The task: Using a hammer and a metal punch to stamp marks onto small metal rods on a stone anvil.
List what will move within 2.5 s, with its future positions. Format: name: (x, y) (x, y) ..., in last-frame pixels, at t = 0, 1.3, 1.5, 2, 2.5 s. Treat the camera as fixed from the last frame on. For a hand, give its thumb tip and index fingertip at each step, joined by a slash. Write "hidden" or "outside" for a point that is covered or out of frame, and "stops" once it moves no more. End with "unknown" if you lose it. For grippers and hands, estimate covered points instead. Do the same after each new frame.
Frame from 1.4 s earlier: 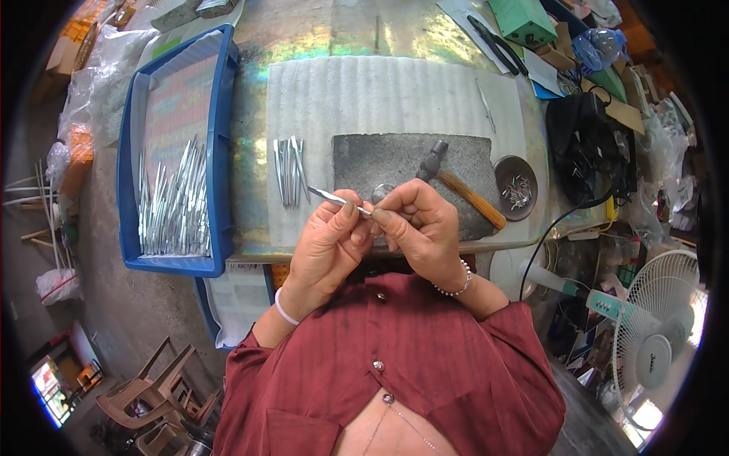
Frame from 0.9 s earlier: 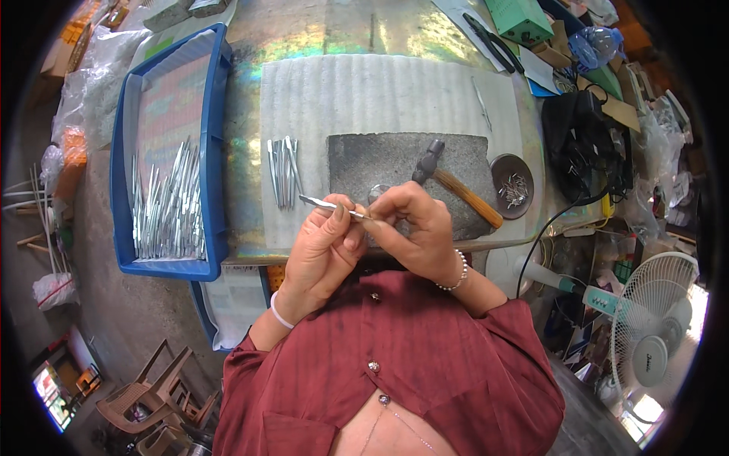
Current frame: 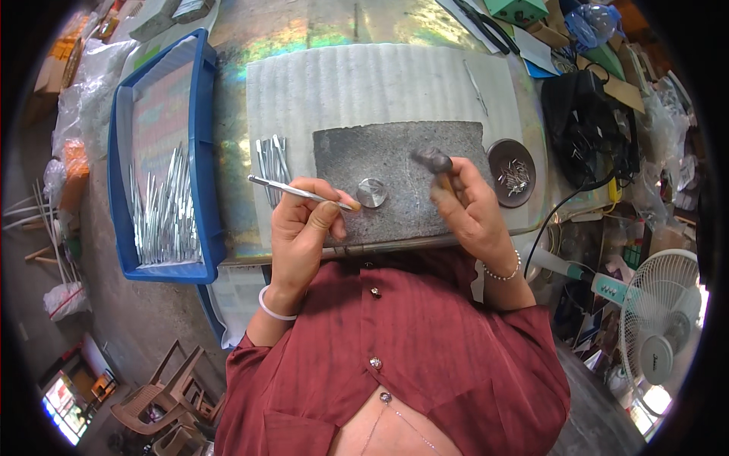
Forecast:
wooden-handled ball-peen hammer: (443, 179) (409, 172) (448, 156) (447, 164) (451, 163)
slim silver metal rod: (300, 192) (307, 191) (323, 189) (329, 194) (374, 224)
left hand: (333, 202)/(331, 196) (344, 202)/(341, 194) (355, 197)/(356, 193) (358, 196)/(360, 192) (361, 209)/(377, 197)
right hand: (436, 192)/(437, 166) (396, 195)/(394, 154) (437, 173)/(426, 142) (426, 188)/(423, 162) (436, 190)/(424, 153)

